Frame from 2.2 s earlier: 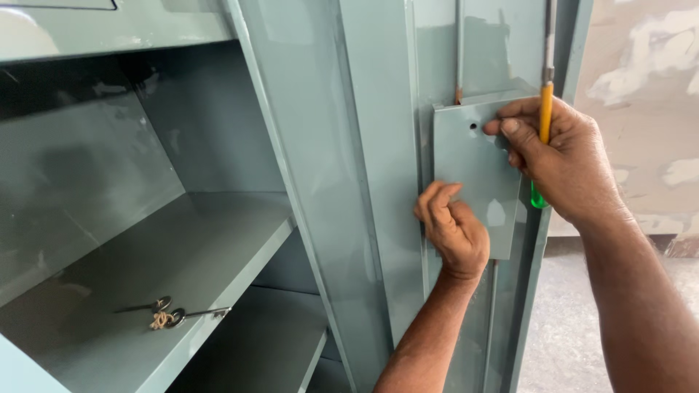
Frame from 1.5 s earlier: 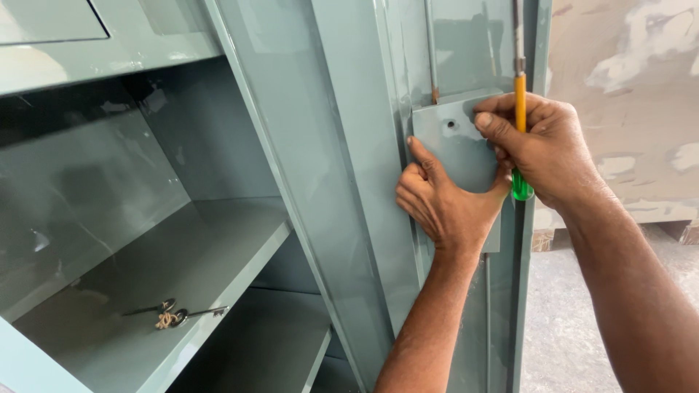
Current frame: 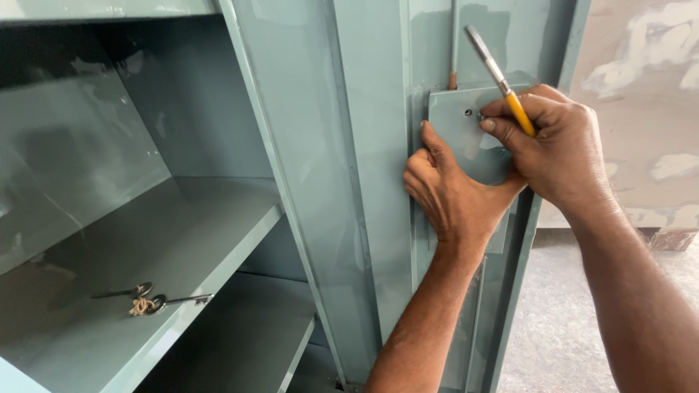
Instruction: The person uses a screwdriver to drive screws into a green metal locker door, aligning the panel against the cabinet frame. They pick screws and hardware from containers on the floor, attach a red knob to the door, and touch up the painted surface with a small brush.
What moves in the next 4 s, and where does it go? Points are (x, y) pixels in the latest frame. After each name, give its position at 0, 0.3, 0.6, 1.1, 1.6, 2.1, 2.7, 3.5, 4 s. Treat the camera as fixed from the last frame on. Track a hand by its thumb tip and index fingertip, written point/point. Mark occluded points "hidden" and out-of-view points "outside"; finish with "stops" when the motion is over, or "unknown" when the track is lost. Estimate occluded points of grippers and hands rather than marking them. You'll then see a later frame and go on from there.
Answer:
screwdriver with green handle and yellow shaft: (524, 122) (500, 118) (490, 116) (447, 130) (451, 129) (436, 131) (448, 120) (461, 128) (511, 202)
grey-green metal lock cover plate: (473, 170) (467, 165) (454, 167) (440, 165) (439, 161) (444, 157) (450, 156) (449, 154) (449, 145)
small metal screw: (481, 118) (463, 113) (458, 113) (456, 109) (454, 105) hidden hidden (465, 97) (465, 97)
left hand: (530, 169)/(429, 124) (519, 171)/(421, 124) (509, 170)/(412, 124) (491, 173)/(400, 124) (490, 167)/(401, 122) (493, 162)/(406, 121) (504, 166)/(414, 119) (506, 165)/(409, 118) (473, 204)/(398, 172)
right hand: (486, 125)/(489, 113) (468, 124)/(470, 108) (457, 123)/(459, 108) (442, 130)/(440, 113) (443, 126)/(449, 109) (441, 122)/(439, 109) (440, 112)/(459, 103) (447, 115)/(477, 97) (494, 183)/(499, 178)

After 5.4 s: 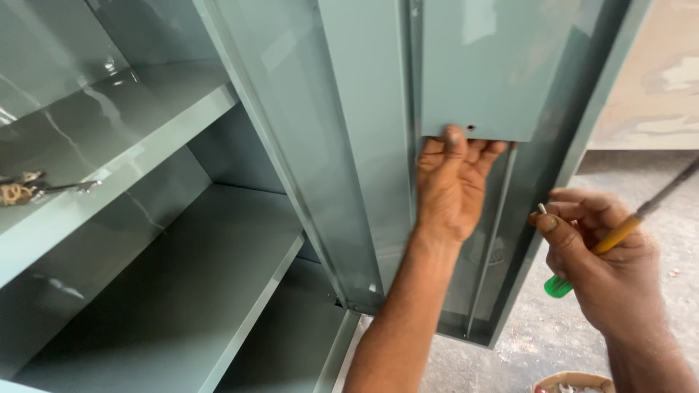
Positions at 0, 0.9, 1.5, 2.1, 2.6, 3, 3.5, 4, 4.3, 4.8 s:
screwdriver with green handle and yellow shaft: (616, 236) (546, 230) (489, 174) (474, 166) (443, 180) (443, 183) (441, 173) (429, 192) (437, 180) (499, 170)
grey-green metal lock cover plate: (491, 44) (473, 33) (467, 31) (467, 45) (467, 45) (461, 43) (469, 42) (465, 35) (467, 39) outside
small metal screw: (542, 209) (494, 192) (452, 136) (450, 134) (439, 136) (448, 136) (448, 135) (441, 137) (446, 136) (451, 130)
left hand: (456, 131)/(465, 132) (445, 137)/(451, 139) (441, 139)/(439, 127) (435, 141)/(437, 127) (436, 142)/(434, 138) (430, 141)/(431, 161) (431, 145)/(435, 147) (431, 146)/(434, 148) (430, 148)/(430, 152) (442, 145)/(443, 140)
right hand: (547, 222)/(546, 203) (496, 206)/(494, 196) (453, 153)/(454, 148) (450, 142)/(450, 133) (434, 146)/(440, 143) (435, 143)/(448, 146) (430, 142)/(450, 156) (412, 150)/(449, 144) (414, 152)/(452, 143) (478, 153)/(499, 166)

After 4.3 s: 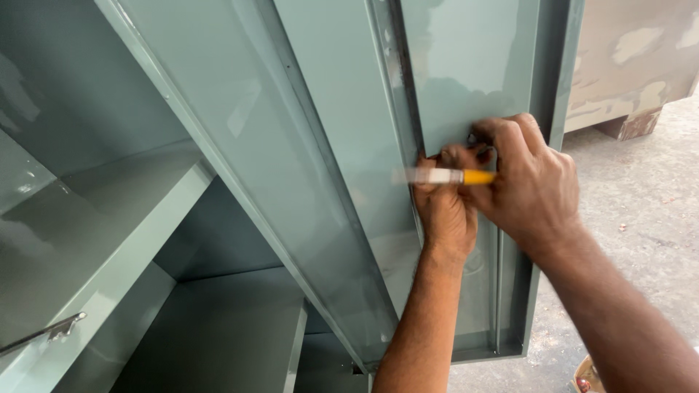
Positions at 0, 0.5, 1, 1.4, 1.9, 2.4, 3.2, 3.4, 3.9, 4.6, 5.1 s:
screwdriver with green handle and yellow shaft: (483, 178) (530, 154) (535, 233) (625, 128) outside outside hidden hidden outside (607, 227) (601, 216)
grey-green metal lock cover plate: (471, 47) (487, 5) stops
small metal screw: (472, 138) (475, 131) (479, 124) (479, 124) (479, 124) (479, 124) (479, 124) (479, 124) (479, 124) (479, 124) (488, 128)
left hand: (454, 155)/(457, 158) (465, 149)/(462, 144) (587, 173)/(612, 152) (572, 22)/outside outside outside outside outside outside (499, 165)/(513, 150) (500, 149)/(511, 132)
right hand: (451, 159)/(486, 139) (504, 145)/(527, 150) (566, 243)/(548, 224) (650, 223)/(615, 190) outside outside unknown

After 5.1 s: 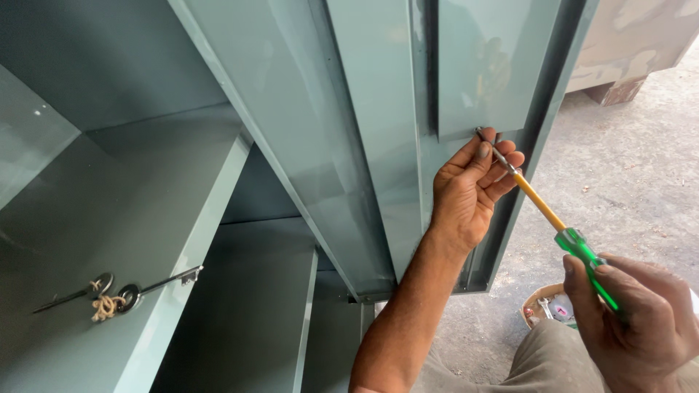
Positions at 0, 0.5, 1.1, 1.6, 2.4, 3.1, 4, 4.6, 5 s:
screwdriver with green handle and yellow shaft: (548, 214) (546, 219) (538, 217) (521, 215) (523, 216) (543, 210) (539, 213) (549, 211) (543, 208)
left hand: (485, 149)/(496, 135) (486, 152)/(497, 140) (482, 149)/(494, 138) (480, 144)/(493, 137) (489, 170)/(508, 158) (513, 173)/(517, 169) (516, 188)/(532, 178) (492, 150)/(472, 129) (489, 139)/(483, 128)
right hand: (568, 273)/(606, 274) (559, 279)/(596, 271) (551, 282)/(579, 274) (535, 318)/(529, 288) (548, 311)/(539, 293) (557, 293)/(571, 284) (552, 285)/(572, 266) (575, 278)/(613, 282) (559, 277)/(592, 281)

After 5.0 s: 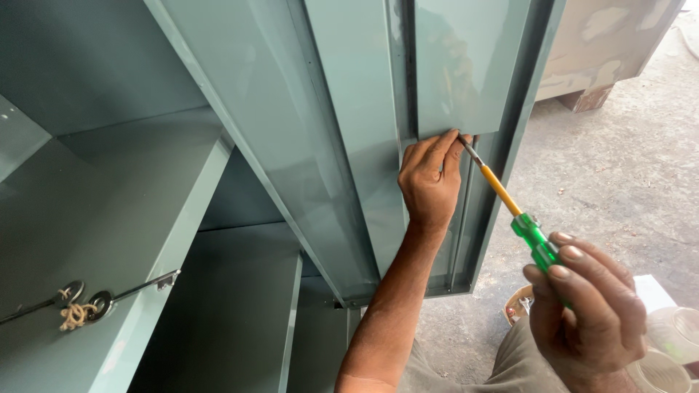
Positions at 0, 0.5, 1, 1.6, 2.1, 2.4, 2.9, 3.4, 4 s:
screwdriver with green handle and yellow shaft: (511, 205) (487, 212) (489, 216) (484, 225) (522, 218) (515, 214) (505, 216) (515, 209) (515, 212)
left hand: (462, 140)/(456, 130) (499, 189)/(483, 174) (504, 199)/(495, 185) (500, 204)/(489, 194) (517, 204)/(521, 194) (516, 196)/(519, 188) (498, 191)/(513, 187) (511, 188)/(519, 179) (513, 189)/(518, 184)
right hand: (527, 272)/(556, 274) (497, 287)/(499, 273) (489, 291)/(500, 278) (466, 284)/(480, 276) (530, 284)/(548, 267) (523, 268)/(556, 262) (505, 273)/(517, 283) (520, 249)/(561, 250) (511, 264)/(524, 272)

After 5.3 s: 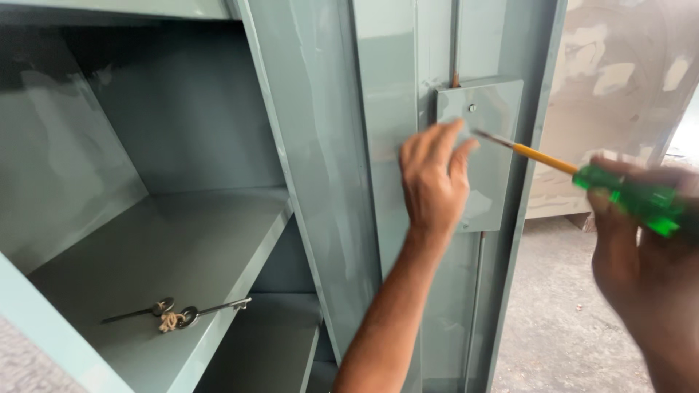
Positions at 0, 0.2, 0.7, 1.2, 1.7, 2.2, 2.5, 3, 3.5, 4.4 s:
screwdriver with green handle and yellow shaft: (568, 168) (576, 136) (573, 129) (540, 125) (549, 111) (564, 133) (550, 143) (546, 129) (558, 125) (491, 113)
left hand: (471, 143)/(459, 121) (477, 119)/(468, 96) (472, 122)/(467, 109) (473, 122)/(465, 107) (477, 118)/(470, 102) (475, 121)/(475, 105) (465, 119)/(456, 80) (476, 122)/(461, 84) (524, 128)/(529, 104) (488, 127)/(494, 109)
right hand: (593, 198)/(617, 187) (611, 152)/(627, 141) (613, 144)/(621, 137) (588, 150)/(614, 118) (581, 126)/(602, 93) (580, 150)/(579, 144) (569, 181)/(586, 178) (556, 153)/(573, 152) (566, 140)/(569, 118) (527, 155)/(542, 147)

